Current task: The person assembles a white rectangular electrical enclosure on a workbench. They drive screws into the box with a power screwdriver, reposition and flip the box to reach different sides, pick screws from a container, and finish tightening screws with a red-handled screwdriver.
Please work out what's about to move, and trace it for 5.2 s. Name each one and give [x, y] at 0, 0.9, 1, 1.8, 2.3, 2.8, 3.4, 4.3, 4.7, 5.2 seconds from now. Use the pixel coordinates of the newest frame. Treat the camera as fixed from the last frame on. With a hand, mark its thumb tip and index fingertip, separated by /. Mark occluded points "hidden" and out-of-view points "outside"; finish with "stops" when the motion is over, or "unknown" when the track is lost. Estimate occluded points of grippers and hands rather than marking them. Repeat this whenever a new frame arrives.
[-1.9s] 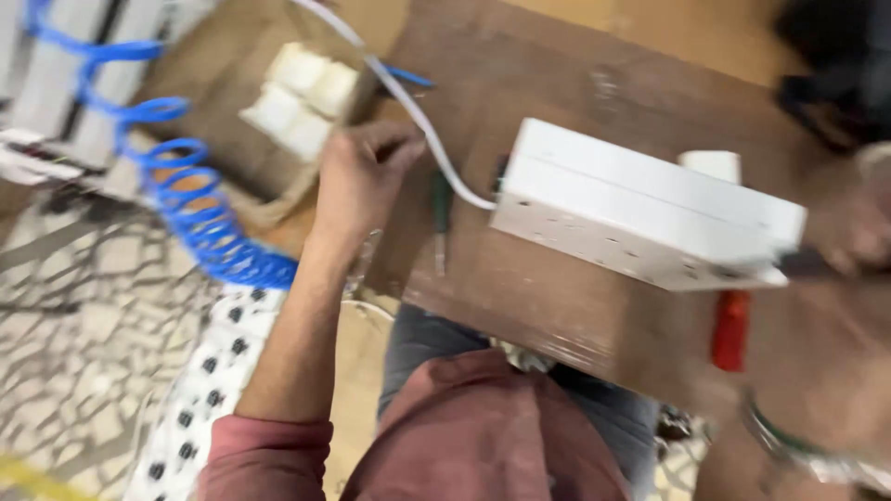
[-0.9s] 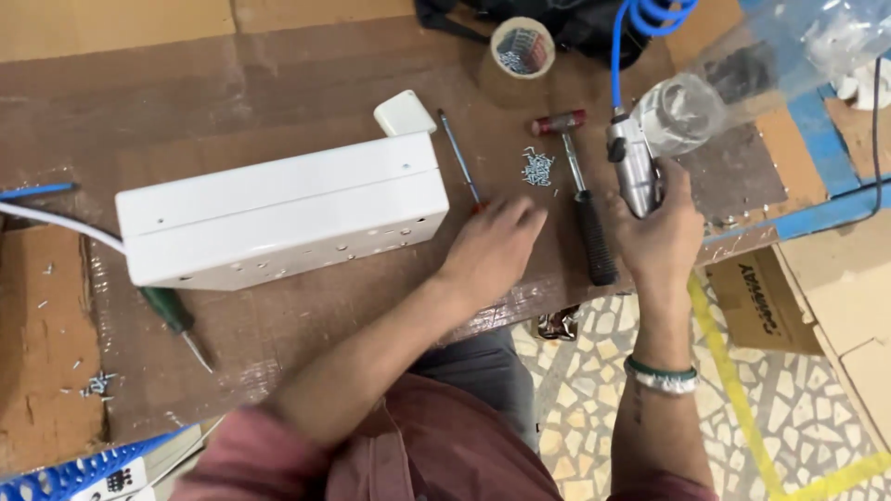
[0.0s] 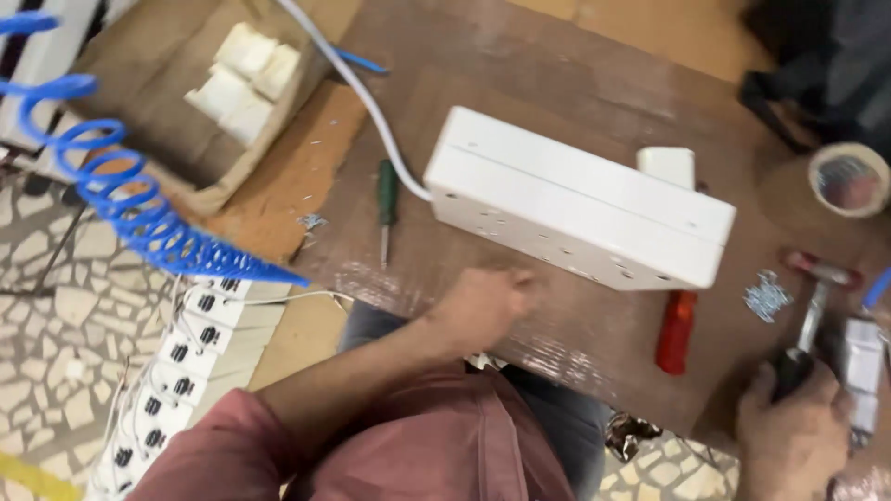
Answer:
green-handled screwdriver: [386, 206] [447, 16] [457, 15] [405, 49] [540, 111] [562, 75] [401, 58] [436, 46] [382, 70] [364, 189]
red-headed mallet: [805, 334] [791, 294] [793, 281] [685, 188] [691, 181] [695, 185] [706, 198] [846, 362] [823, 329] [798, 313]
left hand: [510, 297]/[536, 287] outside/[468, 15] outside/[472, 35] outside/[433, 76] [578, 106]/[538, 129] [584, 70]/[566, 88] [444, 54]/[448, 81] outside/[462, 44] [371, 29]/[413, 39] [431, 212]/[426, 203]
right hand: [767, 376]/[820, 373] [727, 290]/[726, 302] [717, 292]/[716, 292] [633, 218]/[640, 212] [640, 213]/[643, 209] [648, 207]/[645, 208] [662, 209]/[667, 203] [794, 363]/[808, 369] [801, 349]/[841, 349] [701, 314]/[733, 309]

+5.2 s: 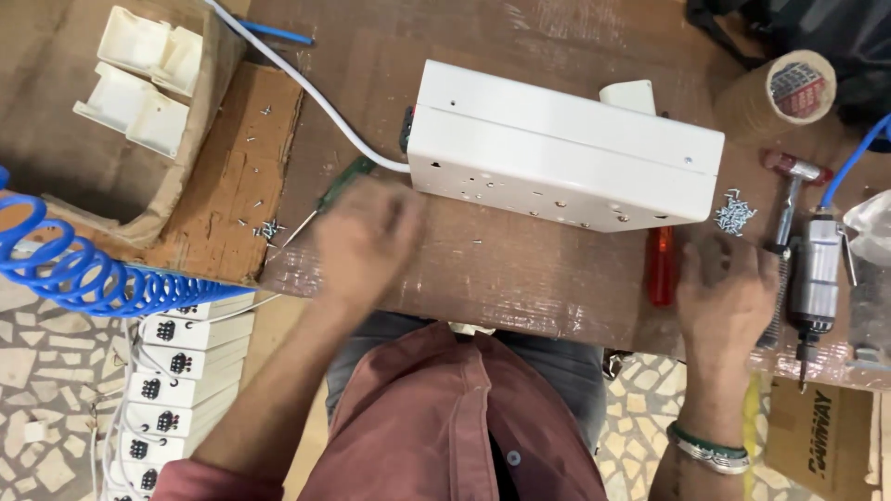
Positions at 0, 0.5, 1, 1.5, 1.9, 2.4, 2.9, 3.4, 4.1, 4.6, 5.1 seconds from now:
silver pneumatic screwdriver: [817, 276] [817, 276] [861, 252] hidden [538, 208] hidden [400, 191] [455, 180] [376, 168] outside outside
small silver screw: hidden hidden hidden [537, 244] [531, 232] [509, 219] [489, 211] [495, 201] [492, 197] [460, 97] [460, 103]
left hand: [413, 203]/[406, 195] [495, 258]/[494, 253] [523, 264]/[532, 243] [520, 256]/[539, 238] [508, 241]/[528, 230] [490, 230]/[513, 228] [464, 219]/[489, 200] [469, 223]/[484, 200] [485, 216]/[474, 187] [454, 108]/[422, 20] [453, 108]/[426, 25]
right hand: [693, 253]/[722, 244] [751, 266]/[792, 260] [821, 262]/[859, 270] outside [827, 131]/[808, 40] [768, 140]/[753, 48] [609, 145]/[731, 16] [571, 171]/[751, 88] [684, 87]/[649, 48] outside outside

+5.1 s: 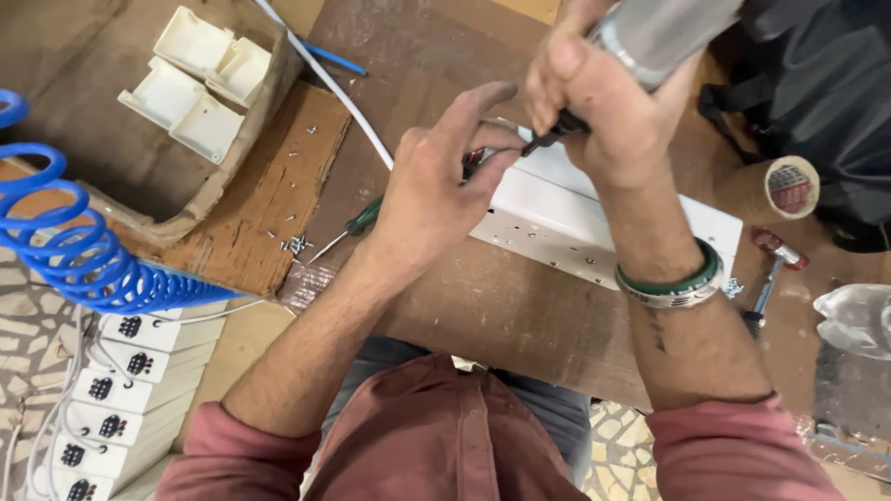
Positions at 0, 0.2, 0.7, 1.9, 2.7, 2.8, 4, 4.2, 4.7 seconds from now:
silver pneumatic screwdriver: [643, 42] [653, 26] [646, 26] [637, 15] [619, 7] [621, 9] [612, 31] [784, 29] outside
small silver screw: [521, 154] [520, 150] [523, 145] [513, 142] [515, 138] [515, 137] [509, 139] hidden hidden
left hand: [511, 157]/[506, 82] [510, 153]/[503, 85] [511, 150]/[502, 91] [503, 143]/[492, 83] [502, 141]/[493, 84] [502, 141]/[493, 81] [496, 143]/[492, 85] [502, 155]/[509, 89] [525, 128]/[538, 93]
right hand: [558, 43]/[576, 20] [571, 34]/outside [552, 49]/outside [553, 29]/outside [539, 18]/outside [545, 13]/outside [542, 29]/outside [691, 20]/outside outside

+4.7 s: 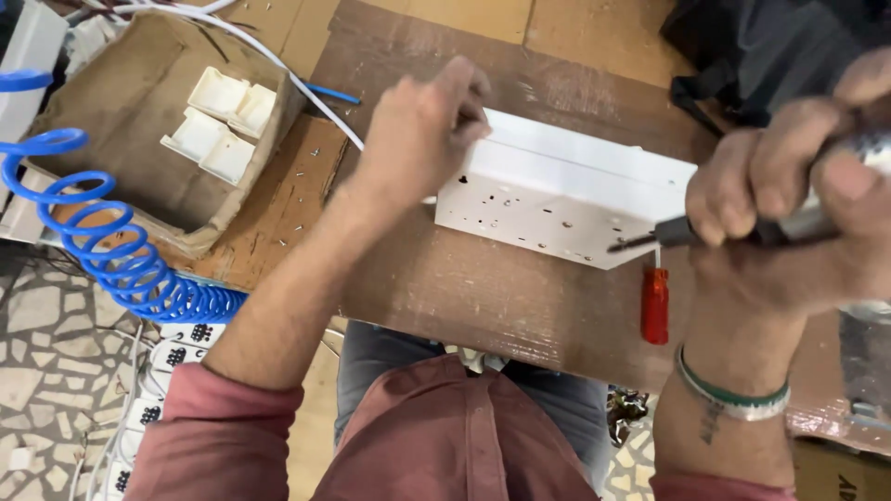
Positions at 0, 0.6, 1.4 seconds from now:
silver pneumatic screwdriver: [821, 195] [885, 277] [832, 342]
left hand: [476, 124]/[476, 90] [489, 147]/[495, 124] [409, 196]/[411, 174]
right hand: [843, 160]/[862, 83] [838, 262]/[869, 199] [803, 360]/[865, 362]

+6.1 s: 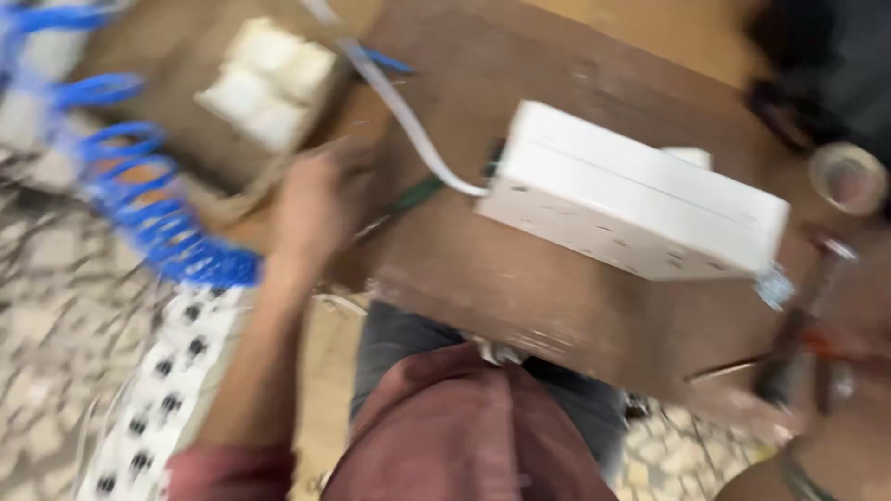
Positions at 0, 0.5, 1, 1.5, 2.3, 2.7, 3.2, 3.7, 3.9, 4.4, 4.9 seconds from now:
silver pneumatic screwdriver: hidden [835, 333] [795, 332] outside [813, 235] [798, 238] [781, 232] [796, 259] [821, 300] [823, 335] [801, 335]
red-handled screwdriver: [796, 351] [740, 387] [615, 293] stops
left hand: [363, 183]/[368, 160] [395, 180]/[387, 166] [548, 330]/[554, 315] [709, 404]/[747, 364] [624, 347]/[630, 315] [625, 331]/[625, 297] [623, 323]/[616, 293] [644, 409]/[668, 395] [636, 401]/[651, 392] [571, 347]/[576, 328] [556, 352]/[562, 336]
right hand: [841, 290]/[851, 260] [766, 308]/[769, 305] [775, 334]/[830, 336] outside outside/[833, 181] [887, 214]/[822, 184] [850, 215]/[805, 182] [807, 257]/[769, 231] [820, 314]/[796, 293] [805, 350]/[856, 349] [721, 281]/[729, 268]

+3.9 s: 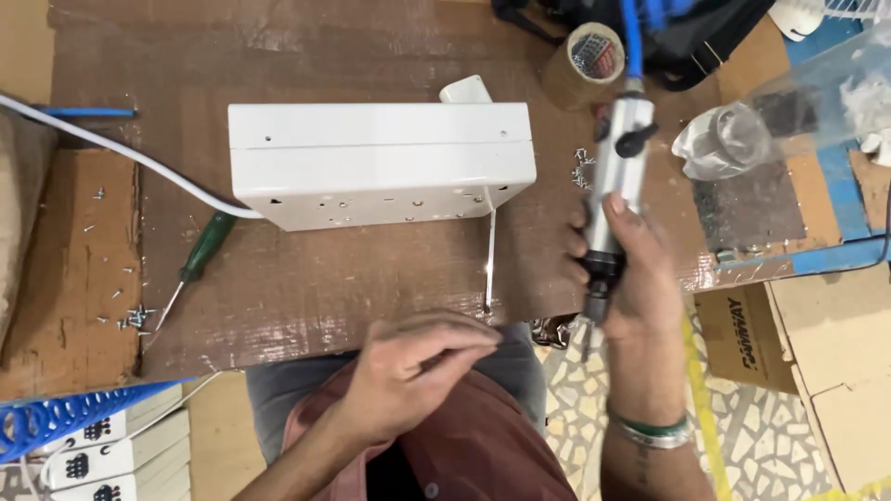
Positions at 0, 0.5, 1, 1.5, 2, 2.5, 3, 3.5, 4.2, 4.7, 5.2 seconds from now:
silver pneumatic screwdriver: [617, 188] [672, 201] [650, 213] stops
small silver screw: hidden hidden hidden hidden hidden [402, 57] [210, 127] [215, 119] [221, 123] [206, 119] [210, 122]
left hand: [487, 357]/[492, 345] [433, 322]/[431, 301] [421, 333]/[421, 314] [391, 334]/[391, 318] [314, 276]/[306, 262] [143, 125]/[167, 71] [127, 111]/[152, 93] [140, 106]/[156, 92] stops
right hand: [613, 204]/[597, 189] [663, 221]/[699, 203] [569, 190]/[571, 175] [570, 180]/[576, 171] [576, 181]/[588, 181] [407, 71]/[404, 45] [230, 127]/[214, 117] [239, 124]/[210, 109] [248, 119]/[217, 115] [240, 119]/[206, 114] [233, 124]/[204, 107]

